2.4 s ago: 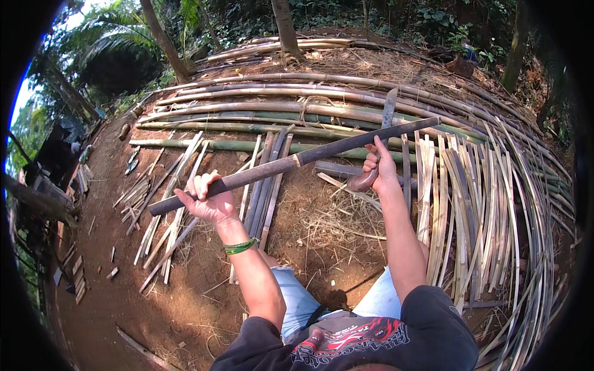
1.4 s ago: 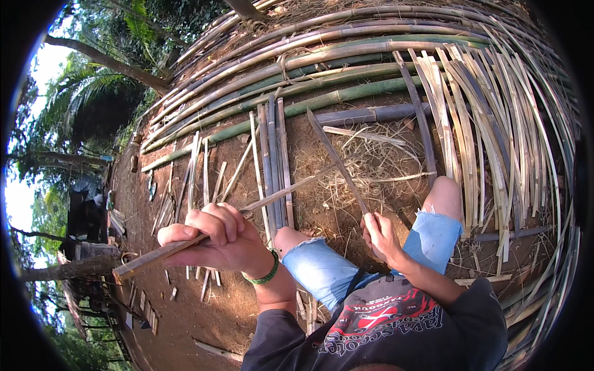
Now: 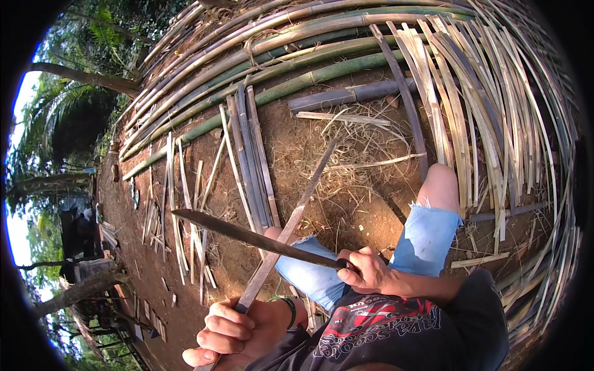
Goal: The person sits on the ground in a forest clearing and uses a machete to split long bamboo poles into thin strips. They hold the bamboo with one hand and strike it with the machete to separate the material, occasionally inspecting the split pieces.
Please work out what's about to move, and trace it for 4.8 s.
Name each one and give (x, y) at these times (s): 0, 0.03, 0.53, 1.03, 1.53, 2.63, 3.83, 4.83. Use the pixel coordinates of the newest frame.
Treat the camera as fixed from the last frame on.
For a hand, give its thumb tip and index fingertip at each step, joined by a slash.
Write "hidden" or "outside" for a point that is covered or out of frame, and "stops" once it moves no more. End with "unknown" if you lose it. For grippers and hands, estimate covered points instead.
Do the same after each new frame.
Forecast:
machete: (265, 243) (273, 242) (351, 200) (330, 195) (306, 188) (340, 160) (345, 140) (343, 138)
dark-skinned bamboo strip: (292, 223) (291, 223) (293, 215) (284, 209) (260, 211) (249, 184) (224, 137) (205, 137)
left hand: outside/(216, 355) outside/(215, 355) (202, 369)/(216, 353) (184, 363)/(193, 339) (154, 347)/(162, 312) (97, 286)/(114, 249) (59, 165)/(90, 140) (61, 142)/(90, 122)
right hand: (340, 265)/(346, 256) (340, 271)/(343, 258) (362, 215)/(369, 218) (347, 220)/(355, 224) (338, 220)/(345, 220) (351, 177)/(355, 187) (365, 161)/(370, 174) (358, 164)/(361, 180)

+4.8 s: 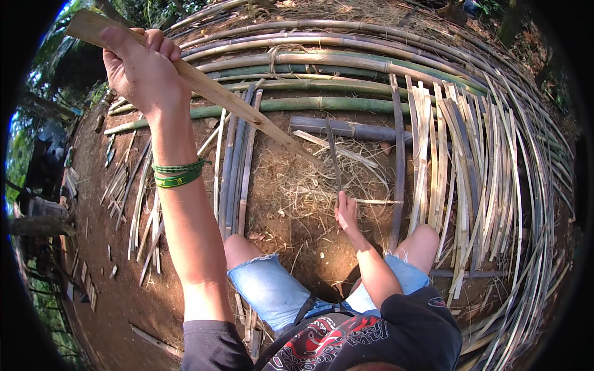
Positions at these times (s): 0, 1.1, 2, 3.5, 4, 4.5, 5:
machete: (335, 165) (279, 121) (314, 151) (286, 152) (330, 179) (330, 173) (324, 164)
dark-skinned bamboo strip: (237, 105) (252, 83) (264, 97) (244, 101) (252, 100) (243, 103) (239, 104)
left hand: (103, 32)/(137, 34) outside outside (124, 3)/(140, 27) outside/(134, 22) (132, 8)/(129, 32) (132, 7)/(129, 32)
right hand: (341, 193)/(339, 209) (303, 178)/(297, 199) (320, 187)/(316, 205) (290, 183)/(288, 196) (329, 196)/(325, 214) (333, 195)/(330, 211) (328, 188)/(323, 205)

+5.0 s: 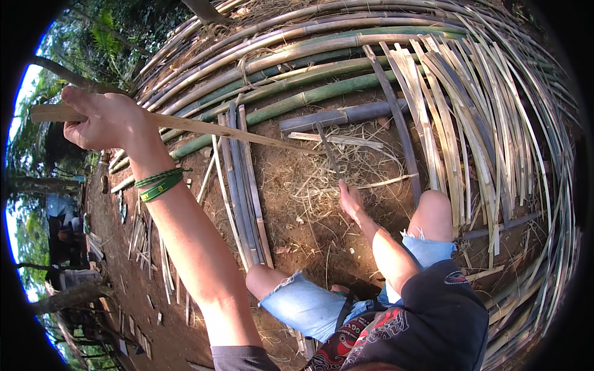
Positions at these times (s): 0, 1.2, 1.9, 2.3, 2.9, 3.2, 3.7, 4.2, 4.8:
machete: (330, 158) (347, 165) (344, 173) (349, 175) (354, 173) (351, 175) (352, 173) (333, 191) (321, 184)
dark-skinned bamboo strip: (218, 130) (240, 95) (213, 157) (228, 223) (186, 208) (237, 203) (239, 176) stops
left hand: (66, 88)/(80, 107) (99, 25)/(102, 54) (70, 173)/(87, 170) (149, 284)/(151, 265) (183, 304)/(177, 285) (235, 274)/(238, 261) (227, 251)/(235, 249) (318, 206)/(330, 205) (317, 211)/(309, 207)
right hand: (341, 181)/(341, 199) (353, 184)/(355, 198) (354, 185)/(354, 202) (358, 185)/(360, 201) (363, 181)/(366, 197) (361, 180)/(365, 197) (361, 180)/(364, 197) (334, 190)/(333, 214) (489, 226)/(501, 222)

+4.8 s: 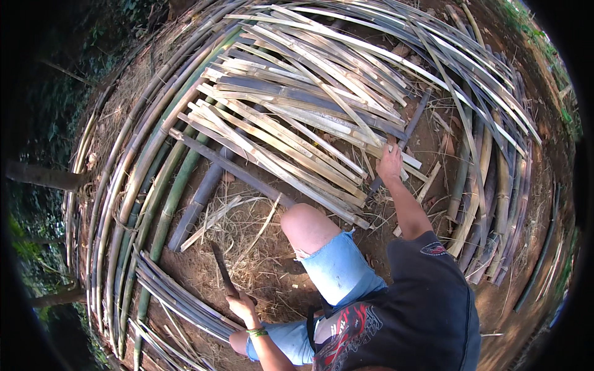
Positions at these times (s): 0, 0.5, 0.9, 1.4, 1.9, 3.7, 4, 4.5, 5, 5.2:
pale bamboo strip: (329, 93) (339, 102) (311, 106) (313, 105) (365, 71) (400, 74) stops
wide dark-skinned bamboo strip: hidden hidden hidden hidden hidden (335, 126) (332, 139) (334, 140) (294, 182) (244, 225)
left hand: (240, 293)/(233, 295) (234, 288)/(226, 290) (238, 288)/(232, 290) (238, 289)/(232, 291) (237, 288)/(230, 290) (238, 285)/(231, 288) (240, 285)/(233, 288) (240, 283)/(232, 286) (241, 282)/(235, 285) (239, 277)/(227, 277)
right hand: (381, 160)/(388, 145) (389, 162)/(392, 159) (369, 186)/(366, 191) (374, 180)/(382, 177) (413, 133)/(419, 132) (390, 163)/(395, 150) (385, 173)/(387, 164) (384, 178)/(386, 167) (365, 240)/(368, 228) (316, 264)/(311, 252)

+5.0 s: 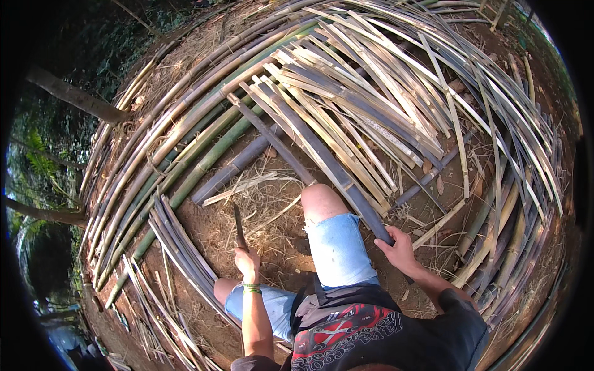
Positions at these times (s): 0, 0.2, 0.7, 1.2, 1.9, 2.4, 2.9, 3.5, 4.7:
machete: (240, 232) (239, 232) hidden hidden hidden (303, 268) (313, 268) (284, 258) (46, 302)
wide dark-skinned bamboo strip: (332, 170) (277, 191) (225, 243) (226, 244) (231, 238) (224, 242) (174, 256) (113, 311) (95, 334)
left hand: (249, 249)/(243, 251) (250, 244)/(238, 241) (243, 283)/(257, 278) (256, 278)/(261, 276) (267, 279)/(272, 274) (259, 292)/(254, 283) (193, 288)/(177, 278) (75, 341)/(74, 334) (102, 338)/(91, 331)
right hand: (378, 242)/(384, 232) (329, 247)/(328, 235) (247, 270)/(243, 260) (276, 258)/(277, 269) (288, 264)/(281, 271) (297, 259)/(297, 270) (308, 264)/(311, 265) (303, 270)/(308, 271) outside/(168, 352)

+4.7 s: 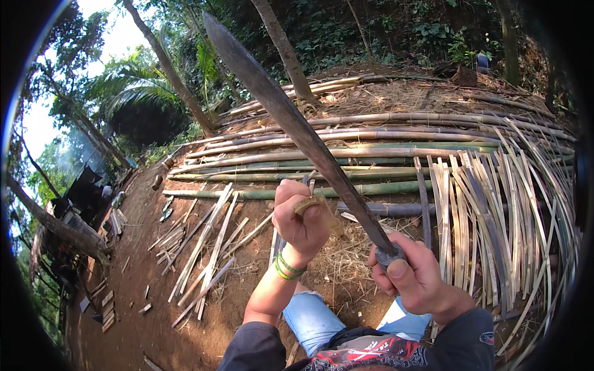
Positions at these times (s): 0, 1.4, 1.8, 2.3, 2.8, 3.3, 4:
machete: (302, 134) (322, 137) (322, 140) (317, 152) (330, 172) (340, 188) (302, 209)
wide dark-skinned bamboo strip: (311, 199) (337, 198) (334, 202) (334, 210) hidden hidden (312, 211)
left hand: (321, 207)/(304, 195) (351, 202)/(332, 192) (347, 209)/(329, 198) (349, 217)/(328, 201) (192, 95)/outside (318, 70)/(302, 10) (291, 215)/(274, 221)
right hand: (390, 269)/(373, 260) (403, 257)/(392, 258) (401, 262)/(391, 262) (400, 267)/(396, 266) (412, 268)/(418, 267) (417, 249)/(427, 260) (370, 250)/(385, 258)

